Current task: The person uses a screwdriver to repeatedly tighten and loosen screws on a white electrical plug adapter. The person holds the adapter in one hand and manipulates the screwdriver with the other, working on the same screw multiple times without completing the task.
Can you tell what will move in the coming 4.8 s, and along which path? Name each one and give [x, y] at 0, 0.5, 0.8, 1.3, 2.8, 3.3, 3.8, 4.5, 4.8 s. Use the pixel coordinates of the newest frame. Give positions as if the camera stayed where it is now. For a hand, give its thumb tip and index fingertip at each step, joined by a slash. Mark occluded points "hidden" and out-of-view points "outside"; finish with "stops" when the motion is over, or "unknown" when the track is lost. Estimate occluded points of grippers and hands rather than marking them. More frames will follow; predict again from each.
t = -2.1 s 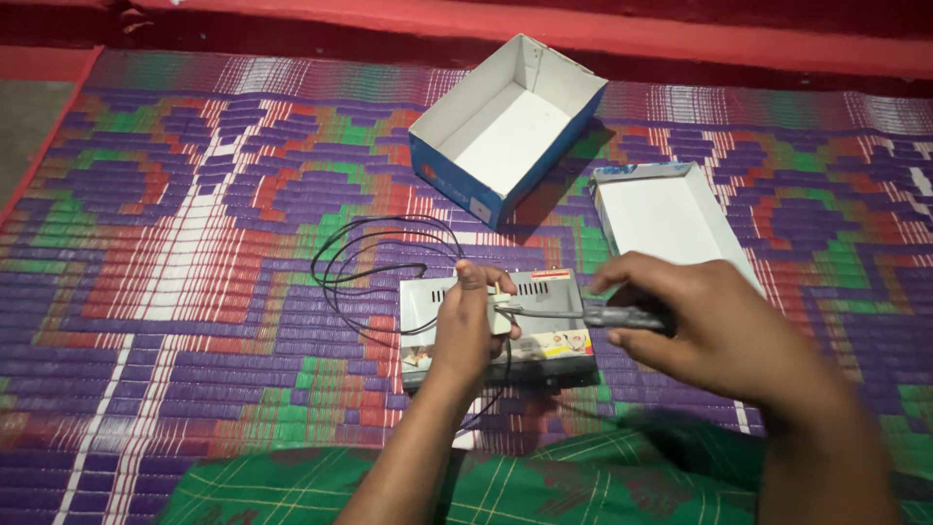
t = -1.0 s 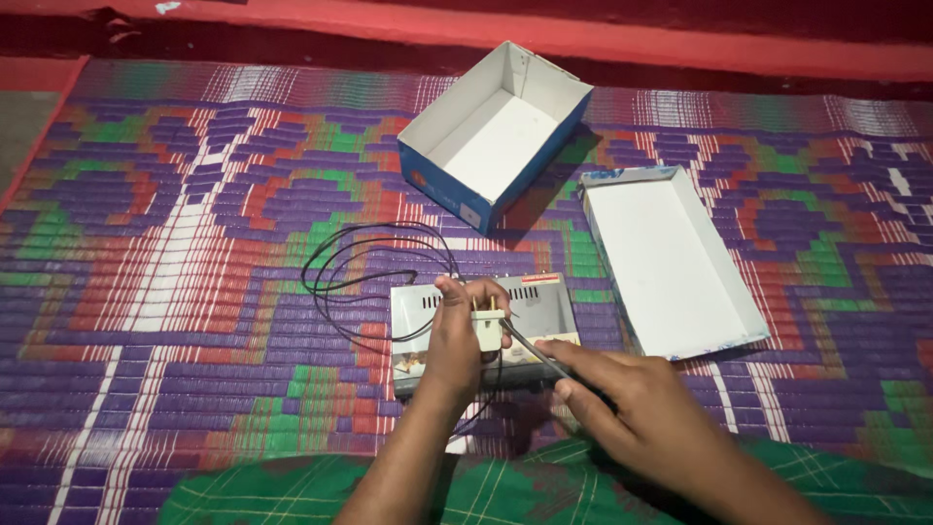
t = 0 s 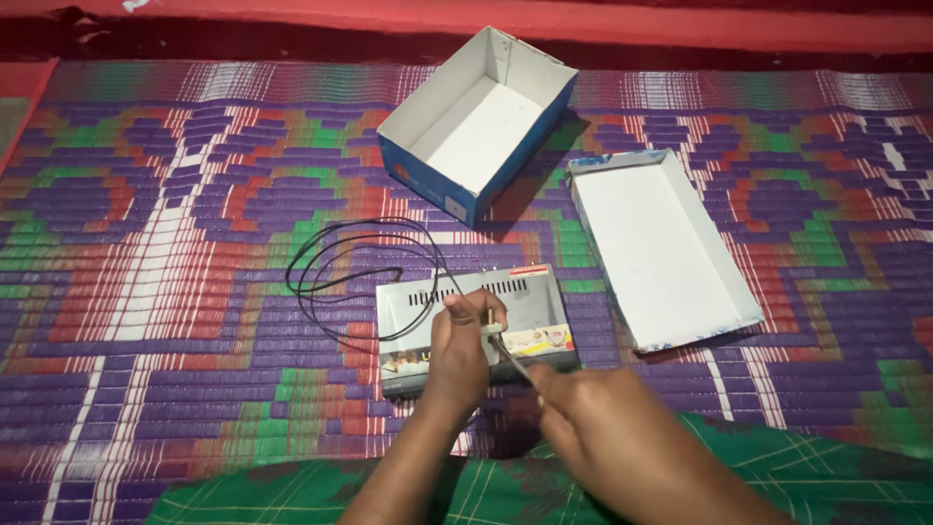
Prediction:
white and yellow two-pin plug: [491, 340] [489, 344] [491, 341] [489, 340] [510, 359] [510, 360] [509, 355] [518, 380] [517, 390]
screwdriver with dark grey handle: [536, 385] [540, 385] [542, 367] [561, 369] [550, 368] [550, 370] [560, 372] [561, 385] [557, 391]
left hand: [445, 296]/[497, 331] [444, 286]/[505, 337] [449, 282]/[508, 337] [448, 280]/[509, 330] [473, 282]/[528, 357] [480, 282]/[529, 359] [479, 281]/[524, 352] [499, 298]/[528, 368] [504, 306]/[528, 378]
right hand: [546, 414]/[526, 375] [552, 415]/[528, 367] [577, 399]/[542, 353] [549, 387]/[534, 345] [617, 397]/[540, 361] [614, 398]/[541, 365] [574, 391]/[551, 361] [617, 414]/[589, 397] [612, 436]/[585, 407]

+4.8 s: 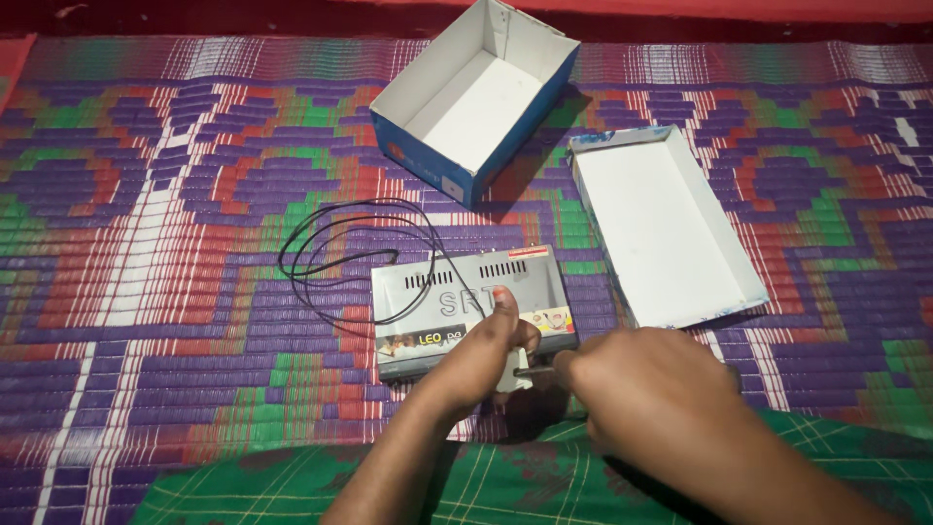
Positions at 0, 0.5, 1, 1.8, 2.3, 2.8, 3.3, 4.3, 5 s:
white and yellow two-pin plug: [515, 370] [516, 386] [516, 393] [522, 328] [542, 306] [545, 302] [535, 302] [523, 278] [522, 282]
screwdriver with dark grey handle: [555, 372] [557, 382] [553, 386] [582, 324] [601, 308] [605, 312] [599, 317] [582, 295] [673, 276]
left hand: [501, 286]/[526, 359] [523, 305]/[539, 373] [527, 310]/[539, 381] [508, 279]/[527, 308] [529, 291]/[531, 280] [539, 311]/[539, 287] [530, 307]/[525, 304] [488, 291]/[509, 269] [524, 289]/[528, 247]
right hand: [611, 416]/[584, 387] [576, 387]/[578, 378] [577, 393]/[572, 378] [544, 343]/[539, 316] [557, 315]/[551, 284] [563, 311]/[560, 287] [549, 323]/[543, 299] [592, 298]/[562, 252] [639, 267]/[593, 269]

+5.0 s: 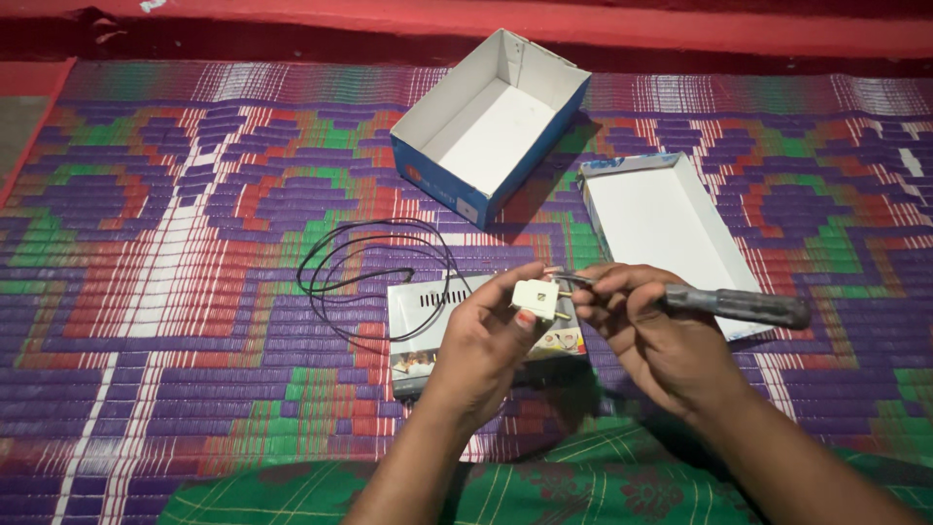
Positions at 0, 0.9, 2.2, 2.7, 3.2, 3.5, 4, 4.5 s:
white and yellow two-pin plug: [536, 300] [545, 305] [546, 352] [539, 338] [535, 342] [535, 350] [535, 354] [545, 385]
screwdriver with dark grey handle: [685, 298] [687, 328] [685, 384] [702, 337] [676, 322] [666, 320] [654, 323] [643, 325]
left hand: [538, 307]/[542, 266] [541, 315]/[549, 272] [517, 332]/[568, 331] [508, 298]/[564, 312] [518, 293]/[562, 323] [519, 298]/[562, 331] [514, 302]/[556, 341] [542, 325]/[567, 371]
right hand: [652, 288]/[606, 289] [602, 320]/[601, 316] [627, 370]/[610, 365] [614, 341]/[612, 336] [588, 335]/[614, 339] [586, 333]/[613, 344] [578, 338]/[601, 350] [574, 372]/[595, 378]

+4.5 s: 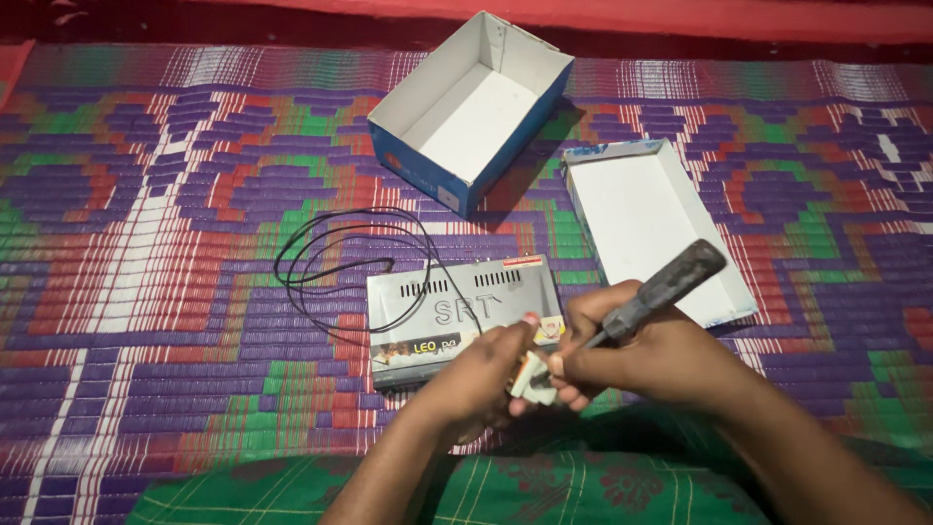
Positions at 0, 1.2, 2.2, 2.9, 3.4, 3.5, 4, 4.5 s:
white and yellow two-pin plug: [532, 378] [511, 322] [512, 315] [517, 315] [515, 324] [516, 326] [524, 324] [480, 297]
screwdriver with dark grey handle: [630, 316] [619, 326] [663, 354] [659, 357] [653, 353] [652, 354] [632, 368] [662, 336]
left hand: [529, 317]/[554, 363] [495, 280]/[514, 302] [469, 283]/[508, 314] [481, 296]/[514, 309] [467, 312]/[526, 323] [467, 316]/[524, 325] [510, 303]/[532, 324] [429, 270]/[477, 279]
right hand: [560, 365]/[581, 370] [562, 323]/[543, 308] [596, 332]/[571, 324] [604, 333]/[572, 353] [587, 331]/[573, 363] [583, 333]/[573, 366] [566, 342]/[566, 372] [619, 302]/[570, 312]

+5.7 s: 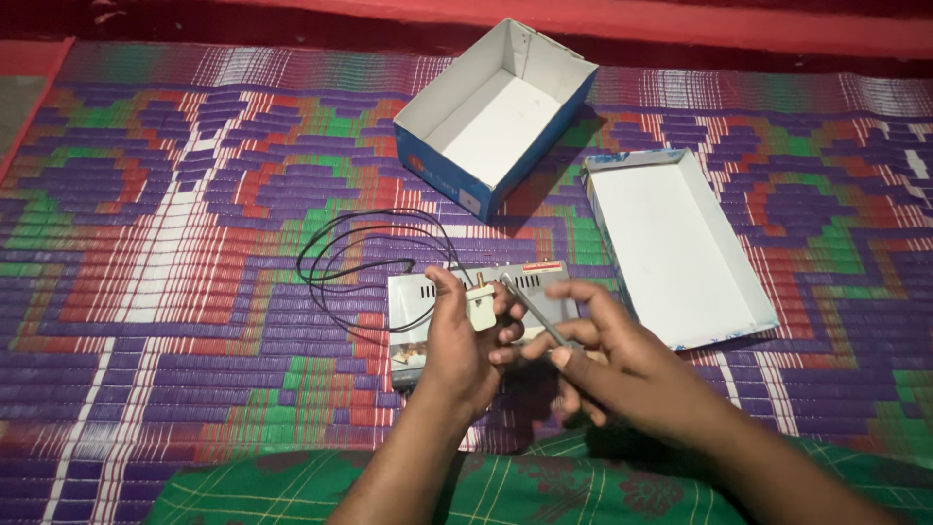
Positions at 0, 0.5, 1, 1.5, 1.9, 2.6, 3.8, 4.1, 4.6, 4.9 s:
white and yellow two-pin plug: [481, 305] [491, 312] [496, 316] [499, 324] [504, 336] [516, 353] [515, 342] [512, 345] [519, 355] [528, 365]
screwdriver with dark grey handle: [566, 344] [561, 351] [564, 352] [558, 348] [558, 348] [566, 349] [559, 365] [551, 362] [554, 362] [574, 355]
left hand: [424, 267]/[494, 305] [436, 265]/[503, 318] [446, 264]/[508, 321] [455, 272]/[515, 323] [471, 277]/[523, 324] [502, 295]/[532, 358] [489, 290]/[526, 355] [485, 292]/[520, 355] [502, 296]/[527, 371] [514, 306]/[546, 365]
right hand: [559, 352]/[542, 300] [562, 363]/[527, 330] [562, 368]/[538, 333] [574, 366]/[539, 339] [599, 385]/[554, 336] [618, 369]/[574, 339] [581, 374]/[548, 349] [586, 382]/[542, 356] [618, 390]/[560, 362] [612, 375]/[566, 359]

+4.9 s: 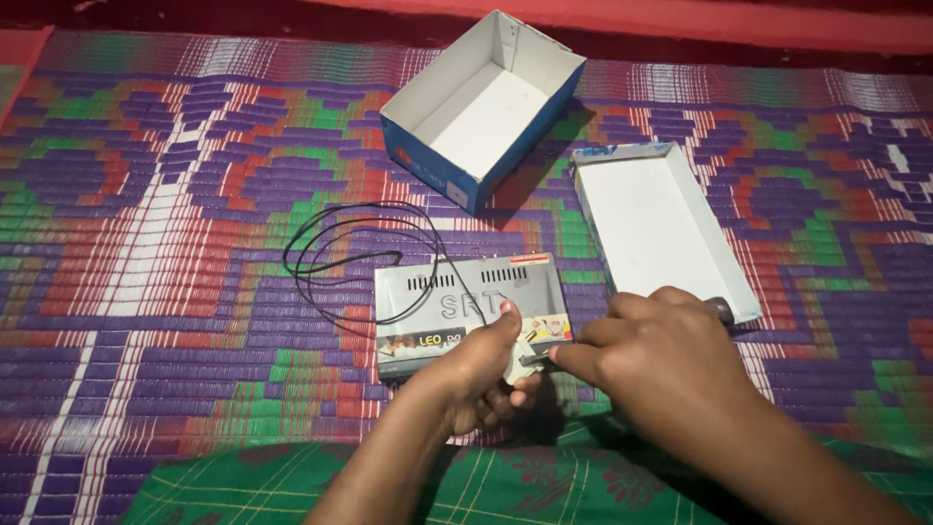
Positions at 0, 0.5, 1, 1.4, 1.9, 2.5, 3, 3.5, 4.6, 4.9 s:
white and yellow two-pin plug: [522, 360] [523, 354] [526, 361] [531, 362] [527, 345] [532, 359] [535, 360] [511, 331] [485, 307] [489, 308]
screwdriver with dark grey handle: [569, 350] [562, 357] [565, 358] [626, 325] [562, 356] [624, 345] [625, 318] [608, 335] [575, 347] [581, 341]
left hand: [509, 301]/[540, 360] [510, 295]/[544, 354] [513, 299]/[546, 358] [517, 305]/[544, 365] [509, 290]/[544, 354] [519, 298]/[557, 356] [526, 301]/[550, 357] [492, 275]/[518, 349] [453, 258]/[495, 293] [459, 258]/[498, 304]
right hand: [606, 370]/[560, 354] [648, 388]/[579, 359] [613, 386]/[576, 367] [602, 366]/[571, 352] [628, 377]/[570, 346] [607, 382]/[579, 366] [610, 355]/[566, 339] [597, 327]/[565, 283] [574, 359]/[565, 329] [581, 362]/[574, 323]

